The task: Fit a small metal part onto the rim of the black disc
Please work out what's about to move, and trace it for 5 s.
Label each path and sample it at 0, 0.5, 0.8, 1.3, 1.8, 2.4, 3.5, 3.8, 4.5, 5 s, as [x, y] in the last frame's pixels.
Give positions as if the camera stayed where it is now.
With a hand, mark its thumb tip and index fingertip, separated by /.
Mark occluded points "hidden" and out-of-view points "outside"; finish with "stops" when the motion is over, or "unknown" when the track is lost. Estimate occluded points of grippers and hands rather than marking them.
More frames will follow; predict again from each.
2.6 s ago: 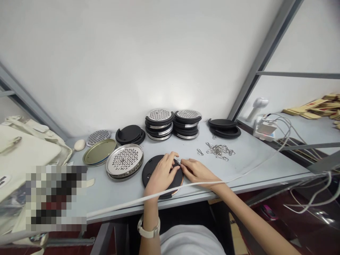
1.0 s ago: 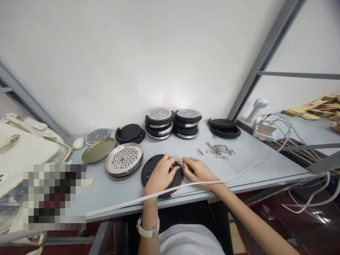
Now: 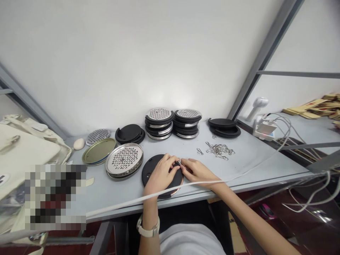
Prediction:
right hand: [182, 167]/[183, 171] [182, 166]/[184, 171] [183, 165]/[185, 171] [183, 165]/[184, 170] [185, 162]/[188, 168] [182, 164]/[184, 170] [181, 165]/[185, 173] [181, 165]/[185, 173] [183, 164]/[188, 172] [184, 159]/[187, 166]

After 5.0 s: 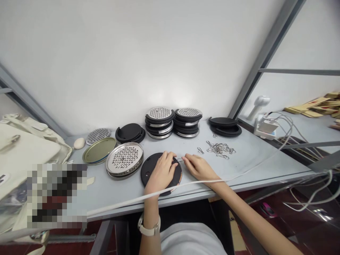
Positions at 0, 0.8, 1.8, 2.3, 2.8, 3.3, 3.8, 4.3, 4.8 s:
right hand: [185, 158]/[187, 165] [181, 164]/[183, 170] stops

